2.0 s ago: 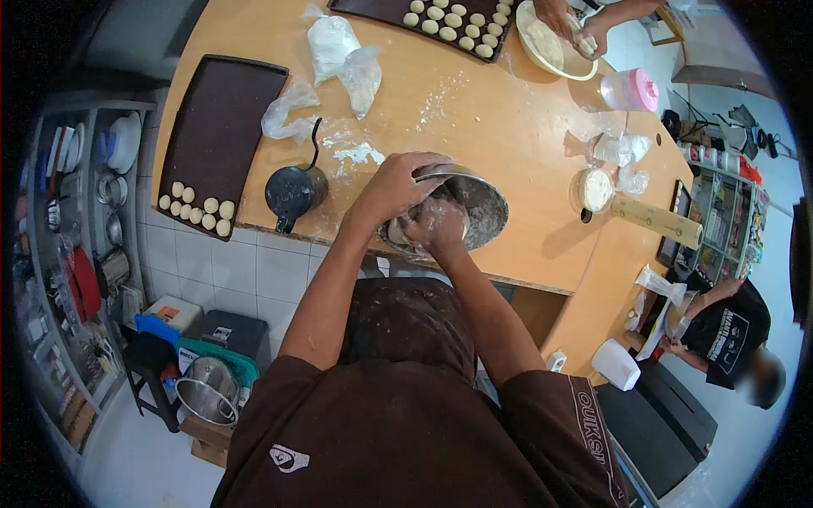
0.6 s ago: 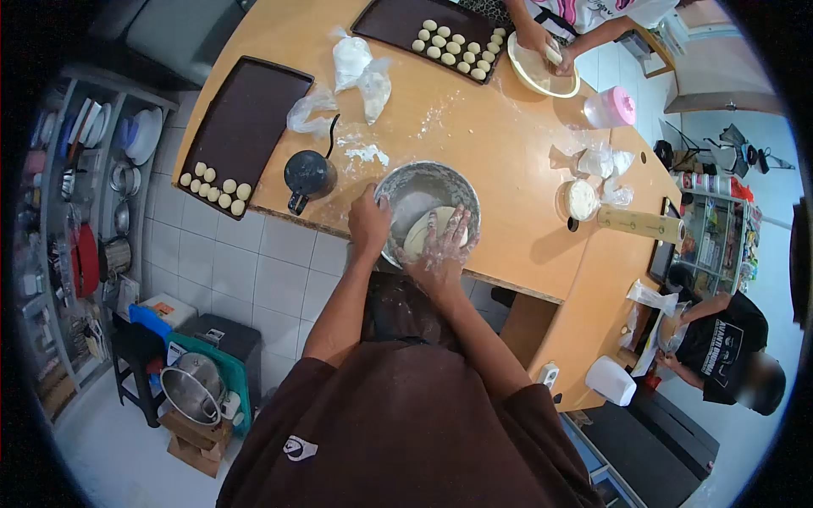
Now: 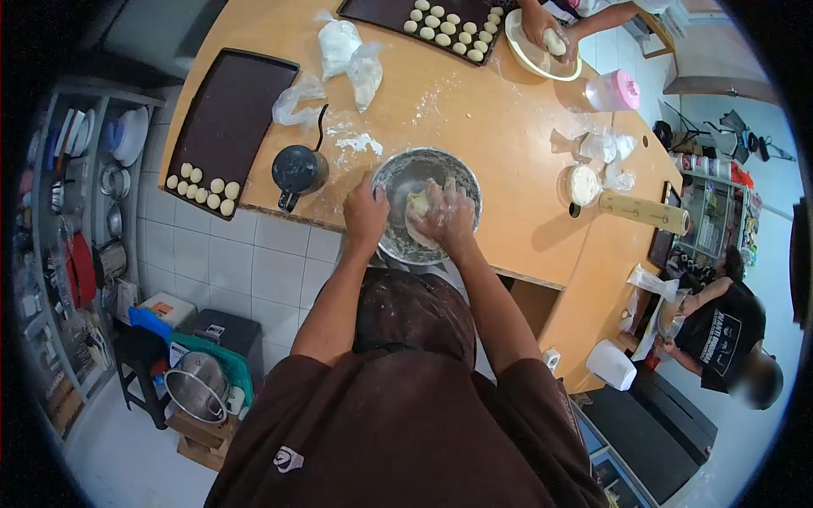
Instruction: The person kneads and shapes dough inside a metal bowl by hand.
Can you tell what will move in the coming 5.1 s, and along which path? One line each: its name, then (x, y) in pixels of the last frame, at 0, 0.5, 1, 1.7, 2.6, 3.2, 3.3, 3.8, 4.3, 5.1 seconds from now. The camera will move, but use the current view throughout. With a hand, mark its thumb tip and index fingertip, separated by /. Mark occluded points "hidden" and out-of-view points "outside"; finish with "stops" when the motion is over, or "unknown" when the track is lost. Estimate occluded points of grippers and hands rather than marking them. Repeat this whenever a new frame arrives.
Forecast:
large lump of dough: (424, 215) (428, 222) (419, 215) (410, 221) (412, 229) (411, 227) (413, 225) (418, 237) (410, 238) (423, 219)
left hand: (380, 185)/(373, 177) (384, 186)/(377, 178) (379, 189)/(371, 177) (379, 189)/(373, 177) (389, 188)/(385, 179) (400, 183)/(396, 178) (393, 183)/(390, 178) (394, 185)/(386, 171) (395, 186)/(386, 176) (394, 186)/(387, 182)
right hand: (411, 213)/(432, 184) (416, 231)/(437, 206) (404, 224)/(424, 193) (405, 240)/(423, 224) (403, 215)/(409, 200) (410, 199)/(410, 181) (409, 200)/(407, 179) (427, 230)/(435, 222) (401, 262)/(412, 216) (410, 205)/(428, 197)

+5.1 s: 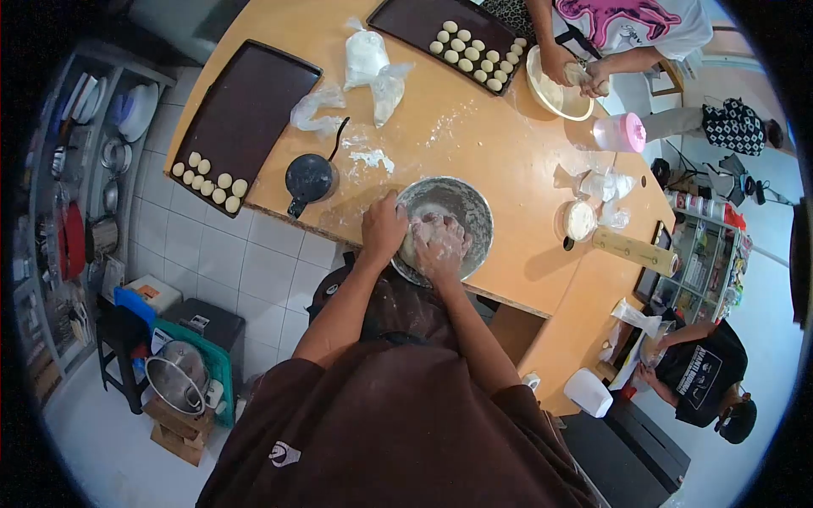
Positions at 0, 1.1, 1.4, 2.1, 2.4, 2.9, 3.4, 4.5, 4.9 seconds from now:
large lump of dough: (427, 241) (437, 234) (425, 237) (421, 239) (428, 246) (451, 240) (428, 233) (419, 241) (421, 238)
left hand: (403, 206)/(395, 201) (398, 213)/(383, 200) (398, 211)/(388, 206) (415, 209)/(409, 200) (420, 207)/(415, 197) (398, 200)/(392, 192) (395, 203)/(386, 191) (400, 201)/(393, 196) (409, 191)/(397, 194)
right hand: (416, 227)/(433, 220) (457, 202)/(463, 192) (424, 261)/(432, 207) (420, 258)/(438, 225) (425, 261)/(444, 232) (444, 260)/(475, 215) (415, 249)/(437, 215) (407, 229)/(421, 225) (403, 218)/(413, 210)

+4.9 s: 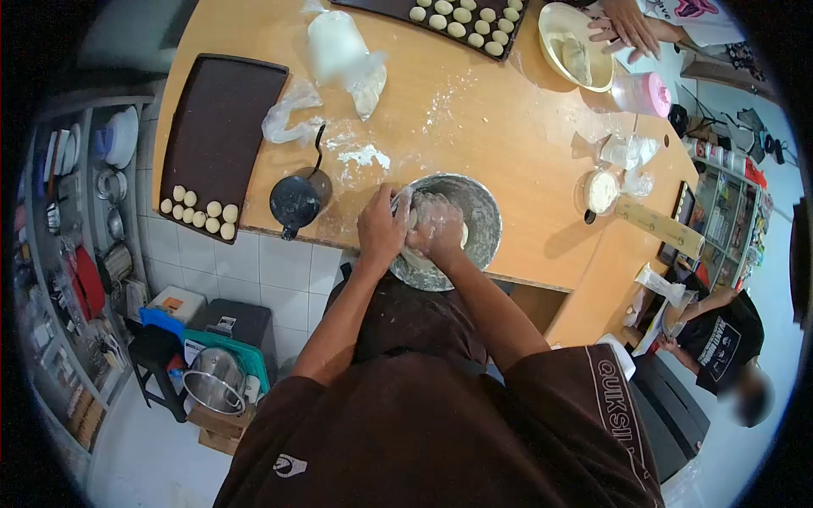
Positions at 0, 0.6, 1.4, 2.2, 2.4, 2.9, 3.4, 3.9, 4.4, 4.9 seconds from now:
metal mixing bowl: (443, 231) (445, 234) (446, 236) (448, 233) (446, 234) (445, 233) (445, 229) (447, 231) (457, 240) (454, 244)
large lump of dough: (429, 237) (432, 236) (436, 232) (434, 222) (435, 223) (436, 222) (438, 221) (438, 217) (448, 241) (439, 234)
left hand: (408, 194)/(395, 197) (407, 197)/(397, 197) (407, 197)/(397, 200) (406, 198)/(403, 195) (404, 199)/(400, 196) (405, 198)/(398, 196) (409, 194)/(399, 195) (408, 196)/(403, 192) (424, 204)/(415, 198) (424, 205)/(413, 201)
right hand: (407, 219)/(417, 207) (403, 216)/(418, 194) (410, 232)/(416, 246) (405, 209)/(422, 203) (418, 230)/(427, 231) (402, 249)/(412, 261) (405, 247)/(420, 242) (403, 237)/(419, 230) (443, 263)/(445, 248) (435, 241)/(466, 208)

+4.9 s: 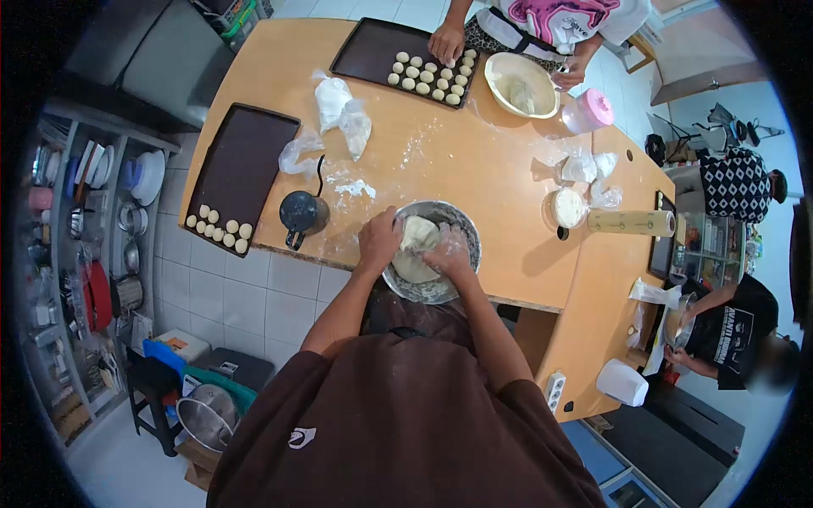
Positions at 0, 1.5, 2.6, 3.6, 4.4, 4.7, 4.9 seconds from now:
metal mixing bowl: (429, 251) (421, 240) (416, 227) stops
large lump of dough: (418, 249) (406, 251) (400, 252) (415, 218) (408, 236) stops
left hand: (401, 218)/(393, 217) (390, 207)/(379, 211) (378, 201)/(368, 203) stops
right hand: (413, 253)/(440, 227) (409, 263)/(421, 231) (411, 268)/(405, 236) (430, 243)/(422, 211) (401, 244)/(412, 225) (393, 242)/(402, 216) (391, 237)/(402, 210)

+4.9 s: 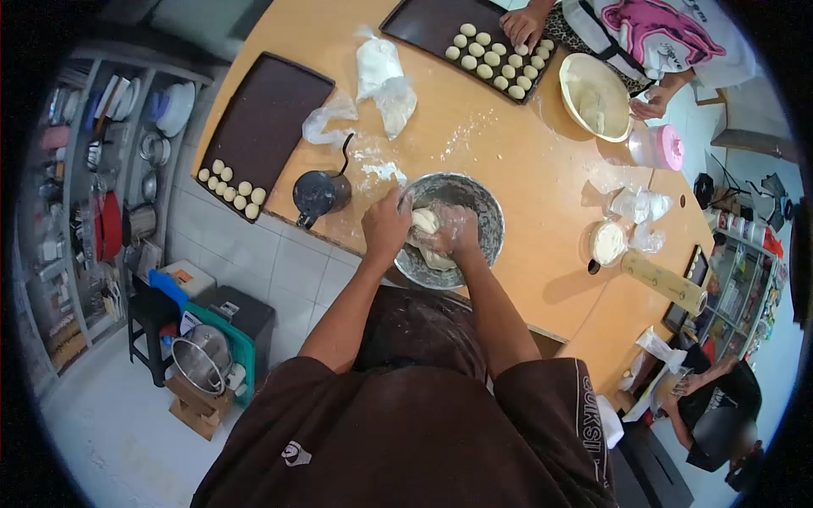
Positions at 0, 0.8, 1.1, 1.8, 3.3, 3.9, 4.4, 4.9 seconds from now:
metal mixing bowl: (448, 230) (442, 229) (443, 231) (443, 231) (447, 245) stops
large lump of dough: (431, 234) (425, 233) (424, 234) (425, 236) (461, 263) (462, 265) (440, 254) (442, 247)
left hand: (409, 198)/(399, 198) (403, 196)/(391, 199) (407, 195)/(394, 199) (409, 195)/(397, 194) (425, 203)/(411, 202) (429, 204)/(416, 202) (430, 204)/(416, 201) (425, 205)/(421, 204)
right hand: (412, 237)/(432, 206) (429, 210)/(442, 199) (429, 207)/(440, 198) (426, 200)/(428, 202) (467, 277)/(471, 251) (462, 253)/(475, 238) (428, 242)/(443, 226) (424, 231)/(436, 214)

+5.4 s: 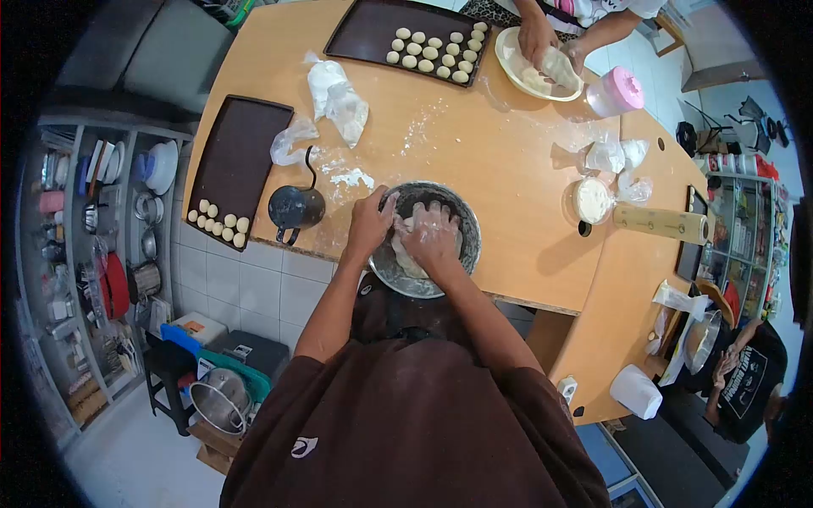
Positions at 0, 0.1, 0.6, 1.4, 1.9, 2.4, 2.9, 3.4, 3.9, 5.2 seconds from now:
metal mixing bowl: (424, 237) (424, 237) (431, 229) (442, 225) (441, 218) (443, 221) (443, 225) (450, 233) (449, 233) (458, 238)
large lump of dough: (419, 246) (416, 247) (424, 243) (417, 237) (421, 236) (425, 227) (422, 236) (432, 250) (463, 255) (437, 252)
left hand: (395, 196)/(390, 194) (392, 196)/(384, 194) (388, 201)/(382, 199) (379, 216)/(399, 205) (382, 212)/(407, 202) (384, 212)/(396, 206) (408, 189)/(409, 186) (419, 196)/(415, 190) (420, 195)/(414, 189) (439, 196)/(427, 199)
right hand: (395, 224)/(419, 207) (396, 226)/(423, 207) (430, 262)/(442, 227) (401, 223)/(421, 204) (405, 209)/(418, 209) (405, 198)/(416, 199) (405, 232)/(416, 203) (417, 256)/(427, 221) (464, 255)/(478, 234) (435, 225)/(445, 228)

